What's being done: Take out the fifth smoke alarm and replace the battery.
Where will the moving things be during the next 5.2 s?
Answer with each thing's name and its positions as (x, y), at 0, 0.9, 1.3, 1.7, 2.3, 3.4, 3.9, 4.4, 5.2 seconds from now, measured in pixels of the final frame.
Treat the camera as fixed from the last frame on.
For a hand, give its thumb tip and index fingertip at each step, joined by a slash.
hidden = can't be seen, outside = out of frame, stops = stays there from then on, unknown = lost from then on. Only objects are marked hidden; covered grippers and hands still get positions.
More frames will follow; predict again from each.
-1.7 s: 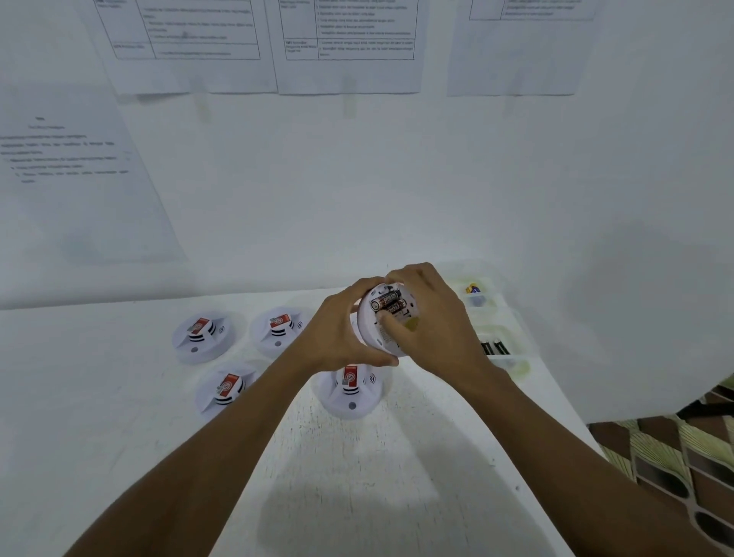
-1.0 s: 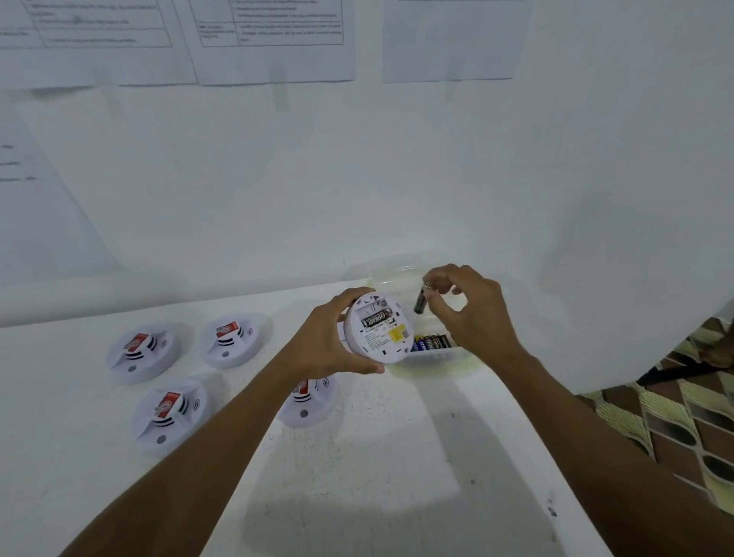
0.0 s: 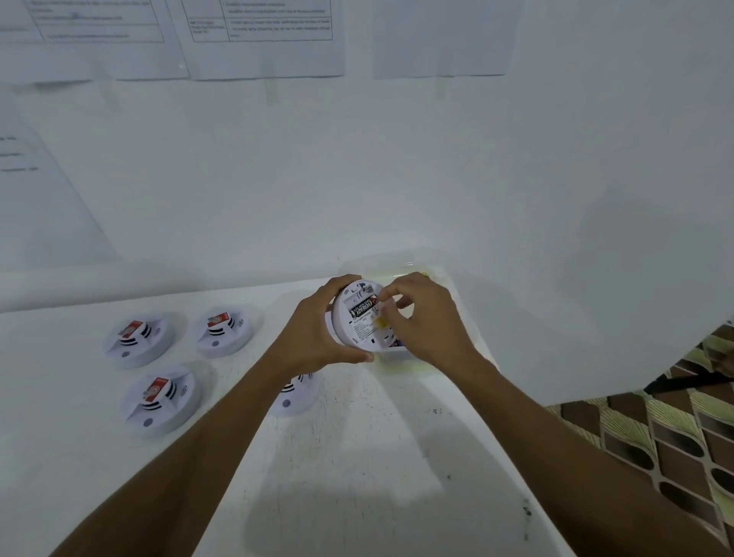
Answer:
white round smoke alarm: (360, 316) (347, 305) (359, 301) (364, 292) (353, 277) (340, 281) (339, 283) (324, 282) (321, 286)
black AA battery: (364, 307) (356, 288) (449, 334) stops
blue and yellow AA battery: (424, 279) (424, 279) (424, 279) (424, 279) hidden (391, 265) (338, 277) (323, 275) (319, 277)
blue and yellow AA battery: (420, 280) (420, 280) (420, 280) (420, 280) (420, 280) (420, 280) hidden hidden (392, 278)
left hand: (376, 359)/(363, 282) (361, 344)/(348, 272) (369, 340)/(357, 269) (378, 330)/(361, 261) (364, 314)/(349, 249) (351, 317)/(334, 255) (355, 315)/(336, 255) (340, 313)/(322, 257) (333, 318)/(319, 259)
right hand: (383, 303)/(377, 302) (362, 278)/(370, 272) (431, 319)/(439, 319) (439, 275)/(437, 278) (413, 276)/(407, 270) (392, 262)/(388, 255) (347, 259)/(353, 262) (343, 268)/(335, 263) (386, 278)/(386, 266)

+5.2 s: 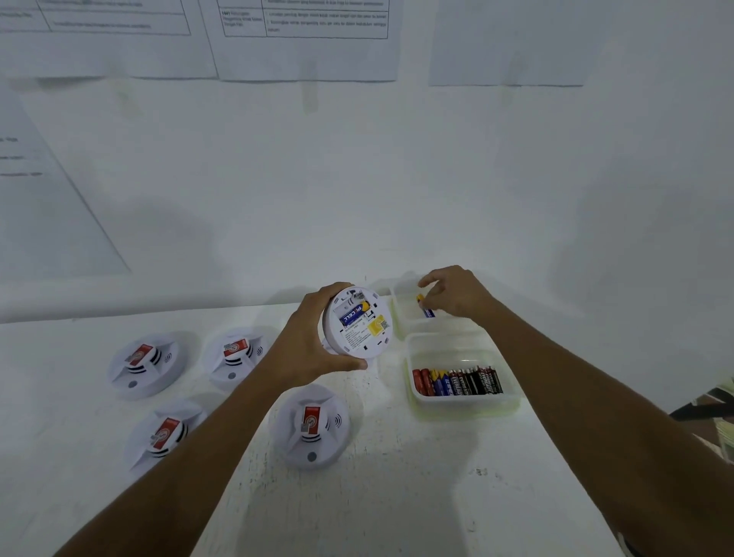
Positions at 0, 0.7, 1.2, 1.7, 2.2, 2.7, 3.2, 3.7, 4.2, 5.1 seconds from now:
white round smoke alarm: (356, 323) (357, 341) (335, 339) (321, 340) (266, 337) (262, 337) (277, 340) (281, 342) (276, 338) (315, 346)
blue and yellow AA battery: (354, 314) (349, 328) (338, 323) (327, 322) (267, 327) (264, 327) hidden hidden hidden hidden
blue and yellow AA battery: (425, 306) (355, 323) (323, 324) (313, 318) (250, 322) (245, 322) hidden hidden hidden hidden
white alarm mounting plate: hidden hidden hidden hidden (336, 351) (337, 337) (292, 332) (289, 339) (289, 337) hidden
left hand: (368, 362)/(354, 291) (383, 377)/(363, 317) (347, 375)/(329, 305) (334, 377)/(320, 306) (276, 381)/(257, 303) (271, 383)/(253, 303) (294, 387)/(277, 305) (297, 384)/(277, 311) (299, 380)/(285, 301) (305, 396)/(300, 299)
right hand: (421, 306)/(421, 292) (360, 329)/(353, 318) (316, 335)/(328, 312) (304, 318)/(333, 289) (340, 359)/(335, 324) (342, 327)/(340, 306) (309, 317)/(303, 316) (270, 354)/(287, 314) (271, 328)/(289, 306) (340, 326)/(326, 307)

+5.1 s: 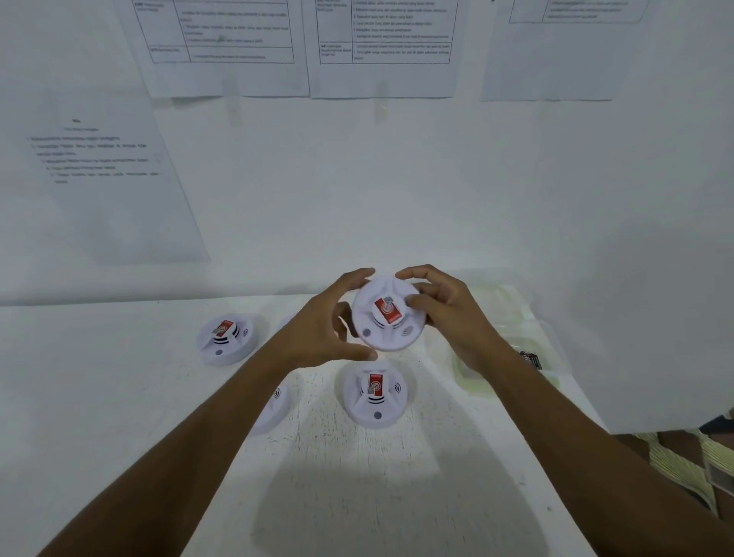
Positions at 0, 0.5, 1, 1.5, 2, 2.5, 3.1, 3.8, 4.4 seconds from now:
white round smoke alarm: (388, 314) (386, 304) stops
left hand: (381, 354)/(375, 275) (383, 325)/(369, 271) (376, 317)/(368, 277) stops
right hand: (408, 298)/(397, 282) (402, 303)/(405, 284) (386, 326)/(401, 284) (384, 324)/(400, 284) (386, 321)/(400, 283) (397, 314)/(398, 284) stops

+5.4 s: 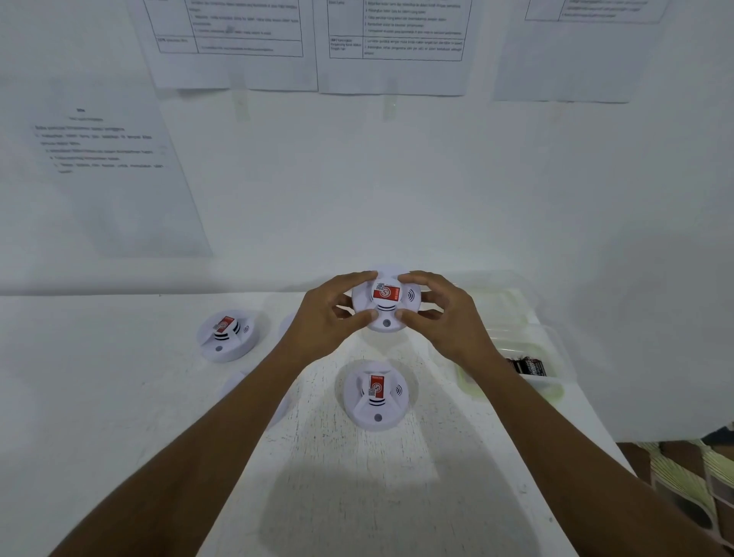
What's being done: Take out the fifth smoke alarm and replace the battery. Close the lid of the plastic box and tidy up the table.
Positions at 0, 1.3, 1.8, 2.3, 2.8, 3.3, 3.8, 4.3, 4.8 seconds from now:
white round smoke alarm: (387, 297) (382, 328) stops
clear plastic box of used batteries: (514, 361) (514, 361) (514, 361) (512, 368) (518, 367) (485, 354) (515, 368) stops
clear lid with green rim: (513, 378) (513, 378) (513, 378) (513, 378) (513, 378) (542, 374) (619, 314) (515, 320) (505, 354)
left hand: (376, 310)/(373, 273) (376, 332)/(360, 306) (392, 322)/(378, 287) (508, 382)/(471, 317) (514, 387)/(470, 314) (480, 382)/(437, 305) (504, 400)/(456, 312) (445, 324)/(454, 284) (466, 358)/(463, 326)
right hand: (399, 311)/(401, 280) (390, 334)/(399, 313) (438, 319)/(432, 304) (559, 365)/(553, 356) (575, 348)/(568, 332) (583, 362)/(594, 328) (673, 291)/(701, 259) (580, 315)/(588, 291) (564, 357)/(567, 339)

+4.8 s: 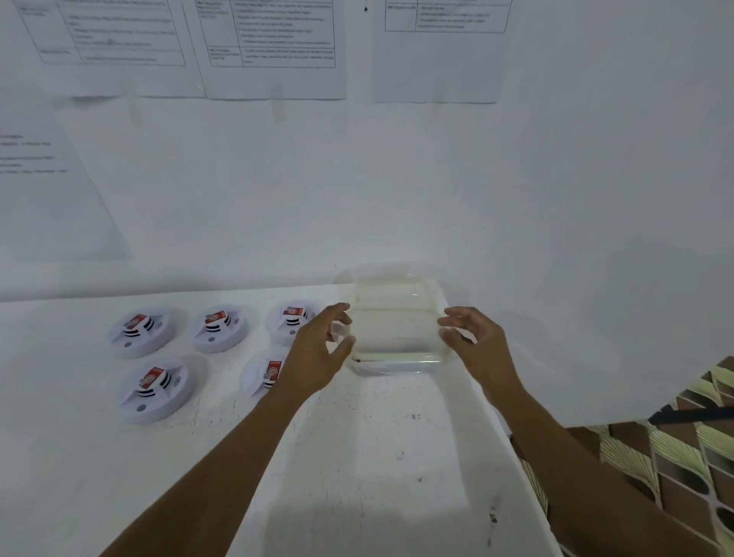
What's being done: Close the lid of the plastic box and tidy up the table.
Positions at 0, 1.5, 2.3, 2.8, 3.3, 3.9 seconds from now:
clear plastic box: (393, 291) (393, 291) (393, 291) (393, 291) (392, 283) (359, 268)
left hand: (353, 338)/(351, 309) (373, 348)/(361, 324) (382, 367)/(370, 313) (385, 361)/(373, 307) (386, 296)/(363, 256) (347, 288)/(324, 247)
right hand: (442, 333)/(445, 316) (424, 346)/(430, 322) (420, 377)/(416, 315) (416, 349)/(414, 301) (434, 273)/(434, 268) (439, 290)/(449, 269)

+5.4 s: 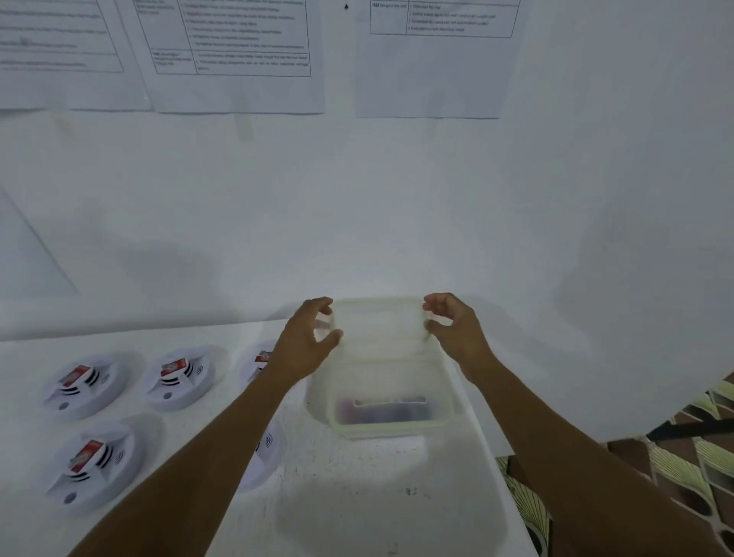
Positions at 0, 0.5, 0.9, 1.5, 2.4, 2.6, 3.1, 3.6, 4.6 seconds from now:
white round smoke alarm: (259, 453) (259, 453) (259, 453) (259, 453) (259, 453) (259, 453) (259, 453) (259, 453) (235, 453)
left hand: (342, 333)/(332, 304) (338, 324)/(325, 302) (338, 324)/(328, 298) (367, 343)/(339, 293) (366, 347)/(348, 286) (371, 339)/(341, 283) (360, 379)/(344, 346) (366, 374)/(349, 354) (132, 495)/(101, 436)
right hand: (427, 326)/(424, 305) (422, 320)/(423, 305) (424, 318)/(421, 300) (394, 345)/(398, 283) (398, 349)/(393, 285) (397, 342)/(399, 288) (421, 378)/(424, 354) (431, 380)/(429, 361) (212, 492)/(256, 417)

